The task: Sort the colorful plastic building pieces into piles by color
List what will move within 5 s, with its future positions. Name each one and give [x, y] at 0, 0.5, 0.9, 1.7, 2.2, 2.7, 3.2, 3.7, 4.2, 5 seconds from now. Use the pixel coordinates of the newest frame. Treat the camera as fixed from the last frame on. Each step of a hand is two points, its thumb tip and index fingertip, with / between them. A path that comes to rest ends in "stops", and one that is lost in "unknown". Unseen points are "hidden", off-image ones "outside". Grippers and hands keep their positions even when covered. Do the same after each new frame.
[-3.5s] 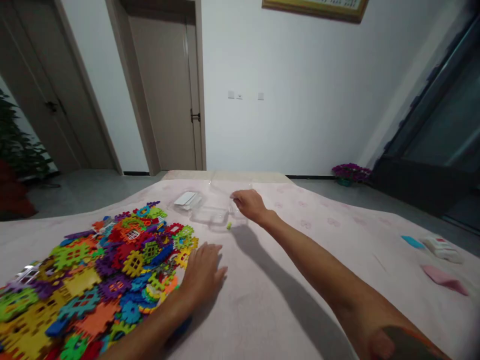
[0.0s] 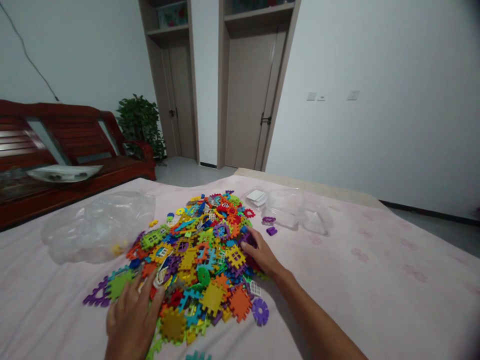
pile of colorful plastic building pieces: [197, 262] [214, 258] [221, 252] [227, 251] [230, 255] [236, 265] [216, 261] [213, 263] [219, 266] [206, 260]
left hand: [156, 287]/[153, 270] [217, 242]/[217, 226] [227, 187]/[224, 188] [239, 203]/[235, 203] [252, 212]/[249, 210] [273, 236]/[276, 228] [245, 332]/[269, 321] [232, 275]/[246, 270] [272, 344]/[302, 357] outside
right hand: [242, 245]/[244, 227] [241, 234]/[240, 221] [273, 232]/[272, 223] [284, 231]/[276, 234] [272, 233]/[271, 223] [298, 230]/[283, 232] [272, 241]/[266, 241] [301, 247]/[296, 250] [290, 250]/[283, 242] [264, 322]/[270, 265]

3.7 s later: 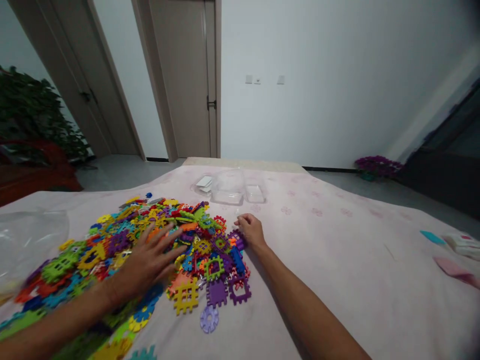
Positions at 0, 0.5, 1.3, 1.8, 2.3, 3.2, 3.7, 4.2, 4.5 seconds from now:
pile of colorful plastic building pieces: [146, 260] [150, 261] [137, 261] [156, 253] [158, 258] [161, 259] [160, 253] [168, 246] [181, 245]
left hand: [172, 264]/[186, 254] [214, 305]/[237, 302] outside/[173, 344] [125, 221]/[126, 217] [174, 198]/[182, 196] [133, 242]/[136, 233] unknown
right hand: [239, 217]/[237, 221] [228, 223]/[225, 217] [210, 290]/[213, 241] unknown

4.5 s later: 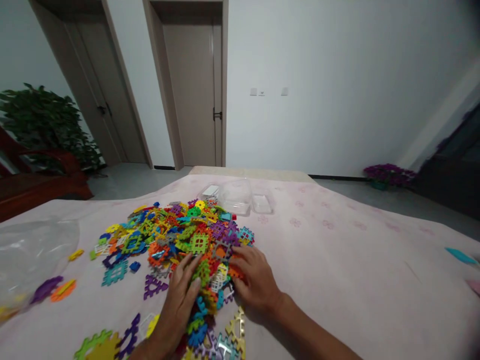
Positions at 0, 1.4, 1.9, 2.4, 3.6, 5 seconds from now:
pile of colorful plastic building pieces: [187, 260] [200, 254] [207, 269] [204, 269] [206, 271] [197, 281]
right hand: [238, 279]/[229, 264] [247, 230]/[243, 226] [248, 229]/[244, 227] [248, 230]/[243, 229] [237, 227]/[235, 224] [241, 239]/[236, 241]

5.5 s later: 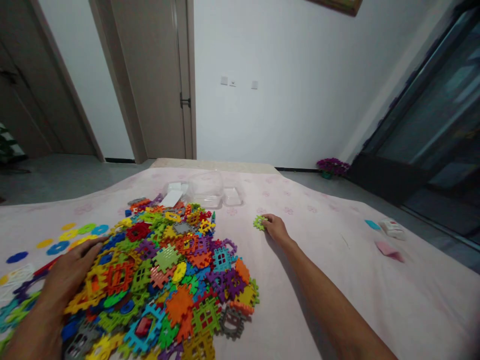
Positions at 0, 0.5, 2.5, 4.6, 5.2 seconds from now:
lime green lattice piece: [237, 226] [259, 222] hidden hidden [261, 214]

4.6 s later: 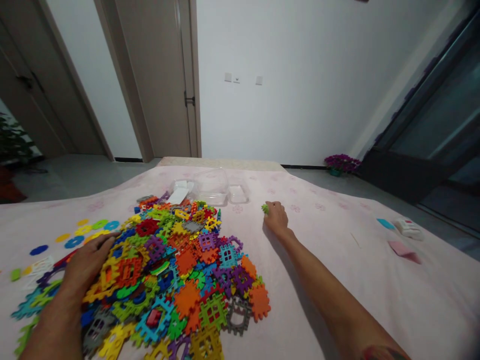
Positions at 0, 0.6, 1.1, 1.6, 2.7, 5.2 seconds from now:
lime green window piece: [212, 312] [214, 310] [262, 212] [265, 208] [264, 207] hidden
lime green lattice piece: hidden hidden hidden hidden [169, 203] [265, 206]
right hand: [265, 215]/[263, 205] [217, 318]/[218, 303] [265, 215]/[261, 211] [272, 214]/[265, 208] [174, 204]/[177, 204] [161, 225]/[156, 219]

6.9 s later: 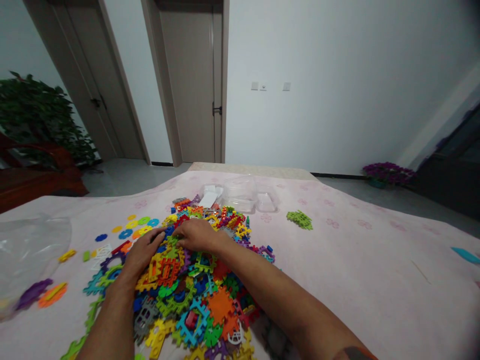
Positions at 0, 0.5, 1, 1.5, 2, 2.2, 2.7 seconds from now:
lime green square piece: hidden [183, 231] [176, 235] [202, 205] [299, 218] [301, 219] hidden
left hand: [165, 233]/[168, 230] [173, 234]/[176, 226] [174, 238]/[177, 233] [175, 236]/[179, 231] stops
right hand: [176, 244]/[174, 239] [190, 226]/[186, 219] [182, 238]/[173, 226] [206, 203]/[208, 201] [306, 214]/[306, 216] [305, 224]/[307, 215] [291, 225]/[285, 213]

